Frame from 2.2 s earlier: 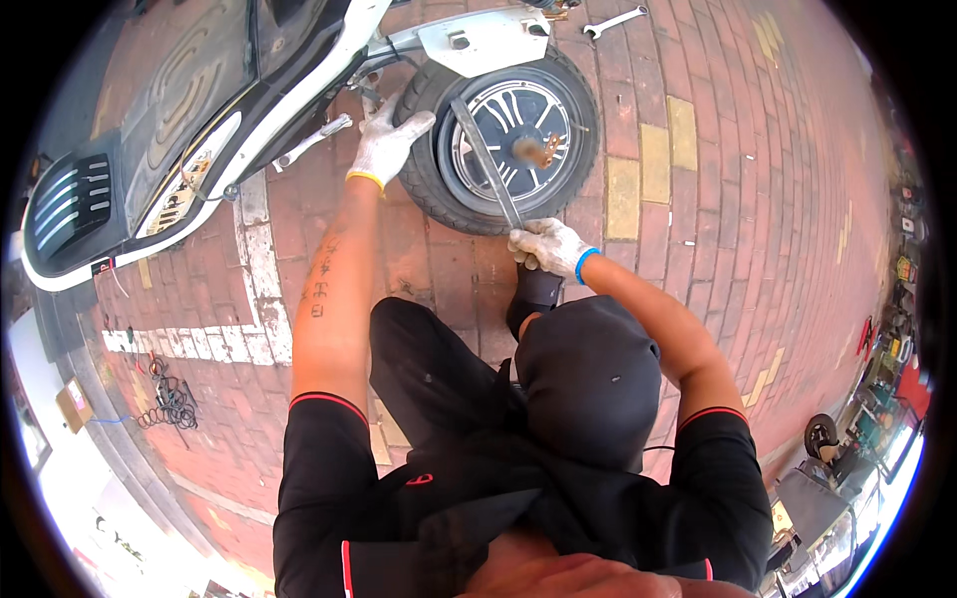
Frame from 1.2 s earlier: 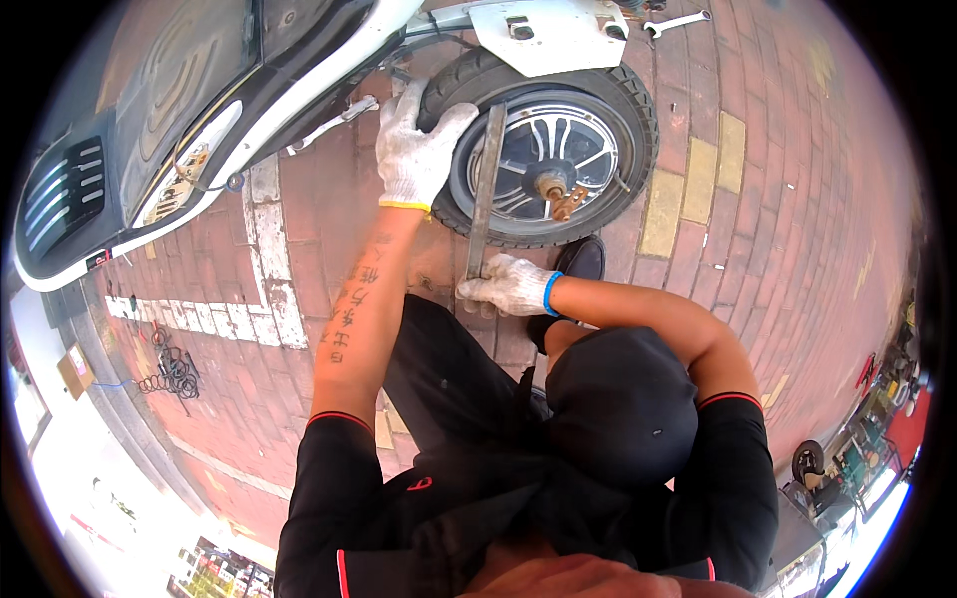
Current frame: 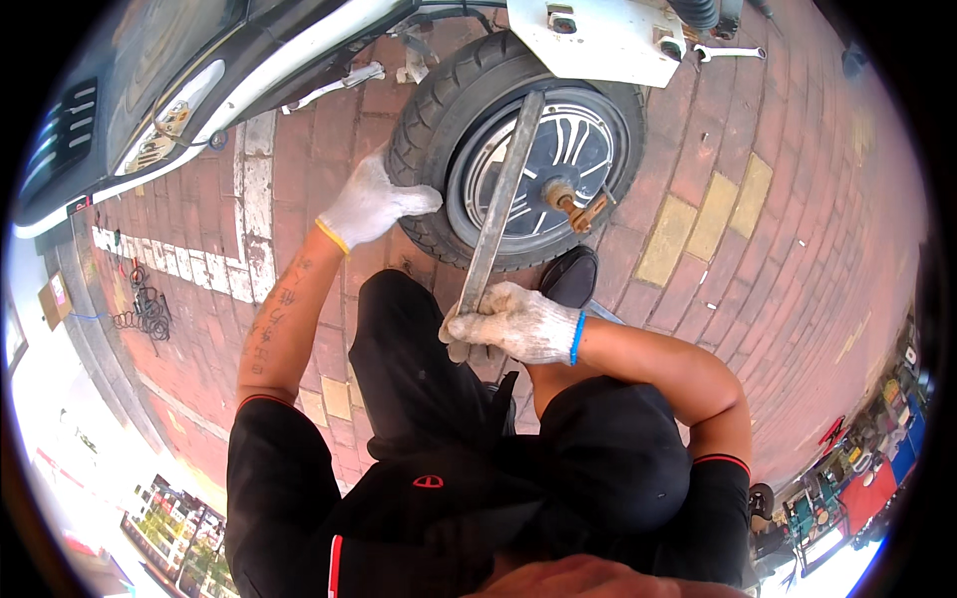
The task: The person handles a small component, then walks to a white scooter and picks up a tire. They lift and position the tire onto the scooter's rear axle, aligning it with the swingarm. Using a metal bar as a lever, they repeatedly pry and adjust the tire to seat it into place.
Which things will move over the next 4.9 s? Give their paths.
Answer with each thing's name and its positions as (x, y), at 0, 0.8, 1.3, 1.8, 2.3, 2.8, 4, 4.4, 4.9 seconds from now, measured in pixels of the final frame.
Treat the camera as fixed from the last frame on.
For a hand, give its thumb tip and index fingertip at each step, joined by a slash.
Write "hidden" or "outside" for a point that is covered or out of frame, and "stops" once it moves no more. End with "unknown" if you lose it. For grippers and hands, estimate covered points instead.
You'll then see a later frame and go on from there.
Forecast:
flat steel tire lever: (501, 212) (451, 175) (447, 158) (457, 155) (461, 156) (447, 153) (457, 157) (465, 159) (474, 162)
long curved-tip steel pry bar: (601, 312) (601, 312) (601, 312) (601, 312) (613, 315) (592, 306) (647, 236) (702, 176) (718, 168)
scooter wheel with black tire: (523, 158) (507, 157) (495, 159) stops
left hand: (434, 197)/(426, 149) (416, 110)/(383, 62) (429, 206)/(421, 195) (432, 183)/(428, 180) (449, 188)/(433, 182) (442, 184)/(429, 179) (450, 188)/(432, 180) (455, 189)/(434, 181) (459, 193)/(439, 185)
right hand: (446, 328)/(445, 341) (374, 264)/(381, 282) (402, 255)/(405, 260) (590, 279)/(592, 269) (580, 311)/(588, 306) (593, 313)/(601, 307) (661, 262)/(649, 251) (692, 182)/(704, 175) (699, 168)/(712, 160)

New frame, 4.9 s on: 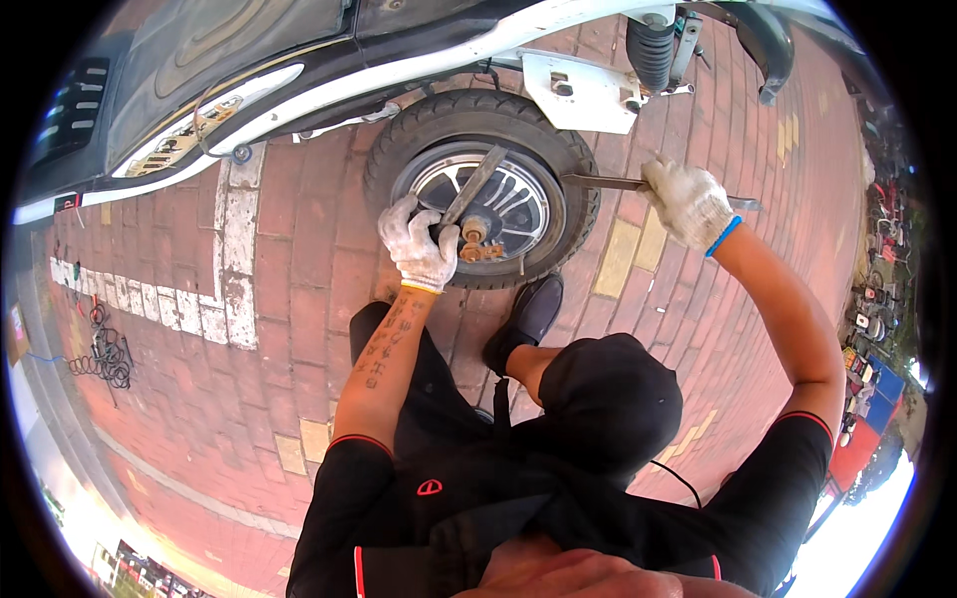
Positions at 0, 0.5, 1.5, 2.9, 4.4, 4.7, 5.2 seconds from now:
flat steel tire lever: (465, 196) (467, 197) (469, 204) (457, 215) (461, 195) stops
long curved-tip steel pry bar: (658, 188) (643, 187) (649, 203) (655, 205) (633, 222) (662, 223) (719, 275)
right hand: (647, 189)/(656, 182) (624, 193)/(631, 188) (569, 193)/(584, 191) (696, 233)/(699, 230) (653, 248)/(659, 238) (655, 257)/(648, 257) (732, 273)/(692, 226)

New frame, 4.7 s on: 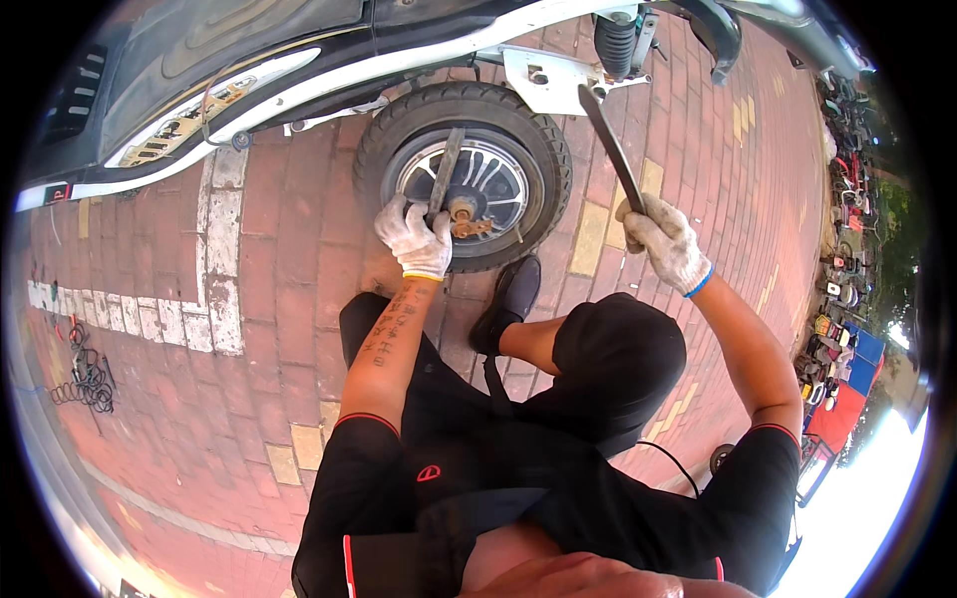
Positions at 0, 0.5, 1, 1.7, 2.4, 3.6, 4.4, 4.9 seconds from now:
long curved-tip steel pry bar: (628, 182) (682, 208) (635, 189) (614, 125) (616, 132) (586, 180) (499, 208) (518, 194)
right hand: (625, 216)/(618, 219) (694, 209)/(654, 174) (655, 205)/(636, 178) (609, 129)/(611, 122) (610, 143)/(605, 132) (599, 190)/(597, 204) (483, 258)/(490, 253) (523, 234)/(532, 227)

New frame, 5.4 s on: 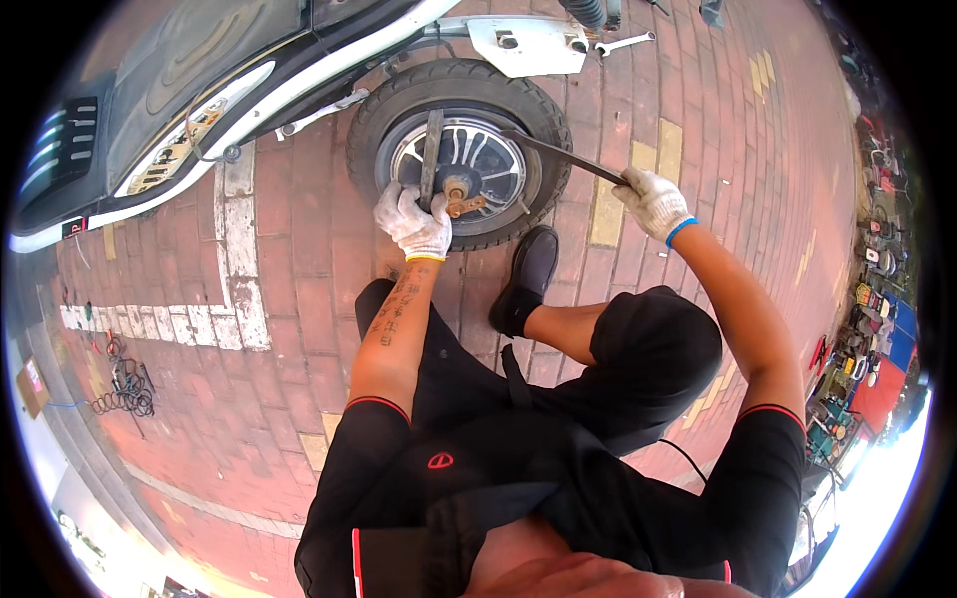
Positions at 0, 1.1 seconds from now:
long curved-tip steel pry bar: (583, 164) (618, 174)
right hand: (617, 192)/(624, 184) (652, 180)/(662, 184)

